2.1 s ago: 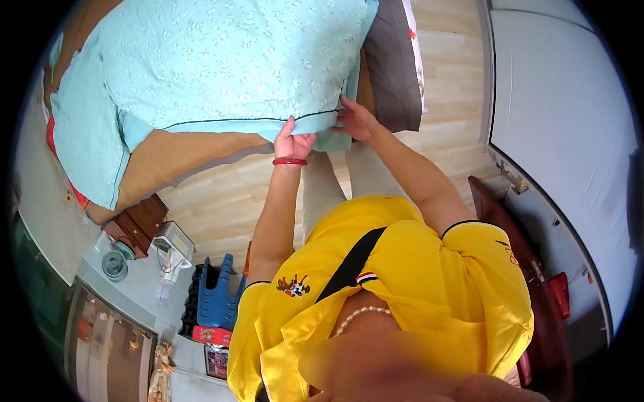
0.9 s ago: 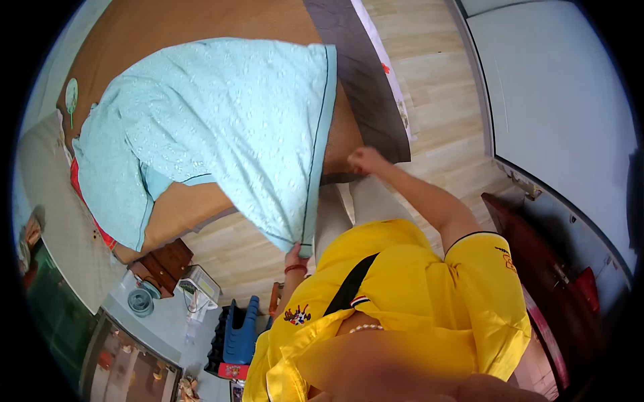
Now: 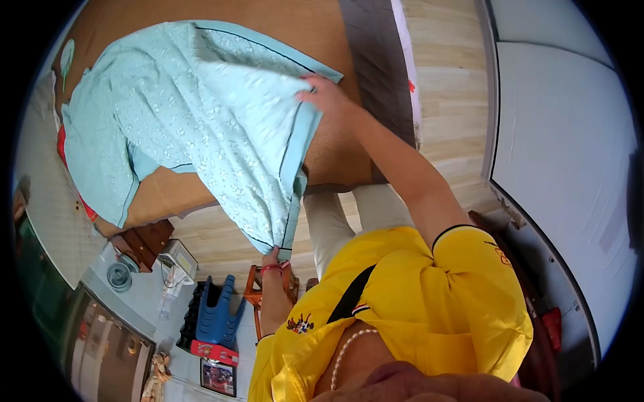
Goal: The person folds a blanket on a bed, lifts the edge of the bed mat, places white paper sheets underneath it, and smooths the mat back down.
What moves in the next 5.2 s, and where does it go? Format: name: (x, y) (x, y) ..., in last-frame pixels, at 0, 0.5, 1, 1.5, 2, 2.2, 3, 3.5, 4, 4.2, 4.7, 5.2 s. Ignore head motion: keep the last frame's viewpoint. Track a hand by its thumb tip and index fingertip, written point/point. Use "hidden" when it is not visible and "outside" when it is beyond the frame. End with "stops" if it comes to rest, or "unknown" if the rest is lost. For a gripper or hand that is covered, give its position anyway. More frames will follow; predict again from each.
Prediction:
light blue blanket: (201, 111) (193, 120) (69, 328) hidden (150, 197) (186, 159) (197, 137) (210, 39) (210, 39) (210, 39) (102, 168) (89, 180)
left hand: (275, 245)/(277, 245) (286, 234)/(291, 230) (103, 365)/(99, 359) outside (300, 275)/(297, 263) (345, 240)/(347, 235) (384, 203)/(380, 193) (262, 268)/(265, 265) (209, 278)/(213, 275) (188, 265)/(191, 261) (136, 248)/(139, 245) (101, 210)/(103, 202)
right hand: (297, 96)/(298, 86) (345, 64)/(349, 62) unknown

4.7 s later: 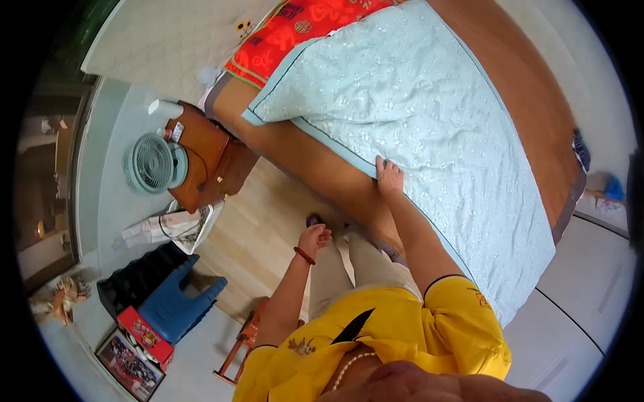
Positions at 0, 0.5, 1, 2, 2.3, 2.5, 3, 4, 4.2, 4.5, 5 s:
light blue blanket: (428, 131) (394, 94) (405, 93) (397, 54) (395, 76) (397, 97) (396, 85) (364, 88) (371, 89) (390, 103) (371, 57)
left hand: (321, 226)/(324, 226) (307, 105)/(319, 104) (324, 105)/(324, 95) (315, 73)/(316, 74) (280, 149)/(285, 152) (298, 166)/(307, 169) (342, 73)/(358, 78) (301, 66)/(300, 70) (310, 33)/(303, 29) (329, 37)/(322, 36) (314, 11)/(312, 12)
right hand: (384, 173)/(381, 158) (395, 186)/(389, 173) (377, 190)/(379, 179) (386, 72)/(392, 61) (304, 103)/(319, 108) (302, 155)/(318, 155) (318, 168)/(317, 160) (252, 141)/(250, 131) (259, 158)/(256, 149) (271, 152)/(267, 146) (277, 99)/(276, 93)

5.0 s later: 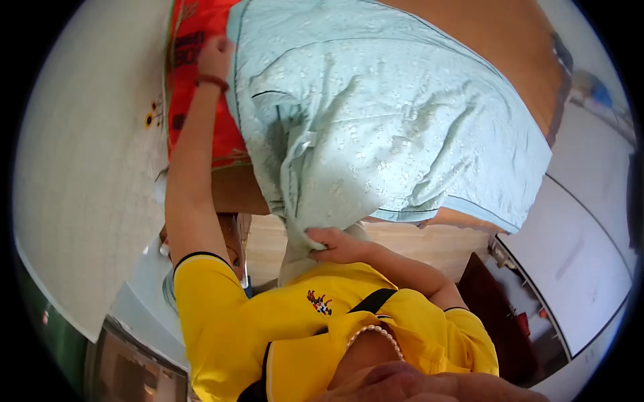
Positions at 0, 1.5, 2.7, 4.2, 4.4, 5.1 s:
light blue blanket: (372, 121) (364, 149) (364, 161) (384, 150) (379, 153) (410, 143)
left hand: (230, 43)/(227, 42) (272, 198)/(286, 195) (336, 247)/(333, 233) (250, 212)/(251, 201) (233, 217)/(239, 209) (281, 40)/(289, 41)
right hand: (316, 259)/(303, 244) (388, 203)/(383, 198) (388, 132)/(390, 112) (273, 253)/(265, 227) (257, 243)/(245, 223) (305, 328)/(296, 320)

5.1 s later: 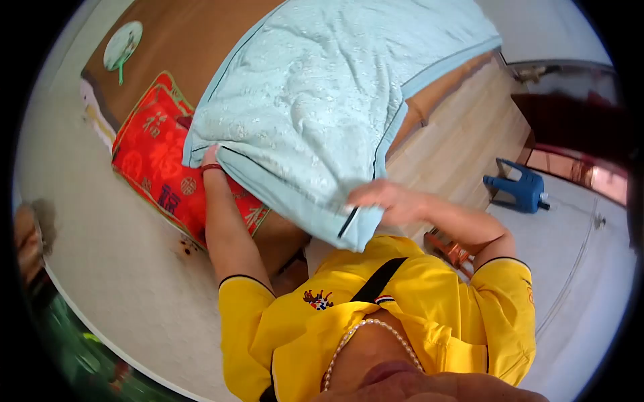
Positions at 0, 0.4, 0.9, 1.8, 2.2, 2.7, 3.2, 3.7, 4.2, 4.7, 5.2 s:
light blue blanket: (322, 90) (293, 101) (307, 110) (389, 51) (378, 56) (377, 69) (370, 67) (376, 59) (339, 64) stops
left hand: (214, 137)/(218, 133) (114, 161)/(122, 160) (129, 166)/(130, 172) outside (313, 108)/(294, 114) (339, 145)/(333, 146) (339, 162)/(337, 167) (328, 168)/(323, 171) (365, 122)/(354, 120) (455, 100)/(449, 100) (444, 70)/(440, 71)
right hand: (367, 219)/(345, 213) (282, 286)/(255, 271) (289, 266)/(273, 256) (429, 86)/(421, 90) (425, 123)/(421, 122) (384, 123)/(378, 117) (382, 147)/(379, 145) (410, 129)/(409, 130) (463, 136)/(461, 138) (488, 95)/(487, 95) (492, 58)/(490, 58)

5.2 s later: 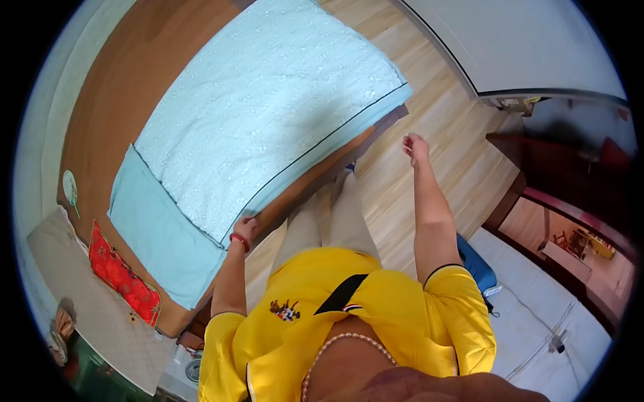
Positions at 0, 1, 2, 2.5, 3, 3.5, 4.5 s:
light blue blanket: (247, 141) (227, 150) (175, 221) (187, 199) (148, 251) (133, 277) (152, 249)
left hand: (254, 220)/(255, 218) (305, 251)/(304, 249) (276, 285)/(277, 283) (241, 254)/(240, 252) (189, 258)/(191, 250) (151, 311)/(151, 301) (181, 301)/(183, 301)
right hand: (410, 136)/(407, 136) (397, 70)/(394, 69) (224, 241)/(215, 231) (279, 145)/(283, 129) (143, 223)/(141, 204) (157, 318)/(153, 304) (200, 259)/(205, 242)

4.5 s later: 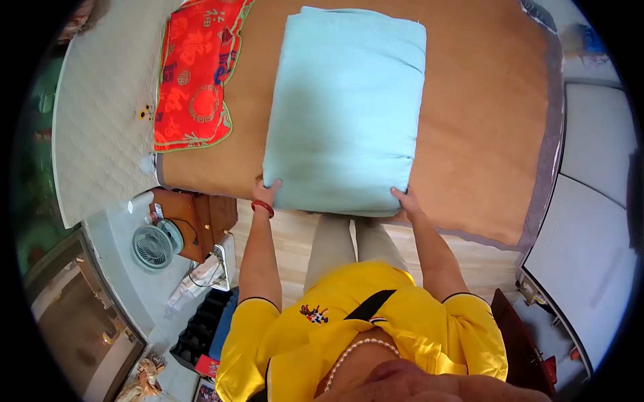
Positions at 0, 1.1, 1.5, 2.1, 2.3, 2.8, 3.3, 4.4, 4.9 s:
light blue blanket: (345, 111) (340, 13) (319, 124) (302, 182) (295, 191) outside (173, 48) (207, 60) (207, 60)
left hand: (277, 181)/(273, 181) (88, 31)/(119, 8) (244, 178)/(242, 172) (167, 232)/(181, 205) (98, 213)/(116, 185) unknown
right hand: (391, 191)/(399, 180) (580, 83)/(559, 69) (373, 201)/(376, 194) (467, 233)/(450, 209) (527, 205)/(508, 173) unknown

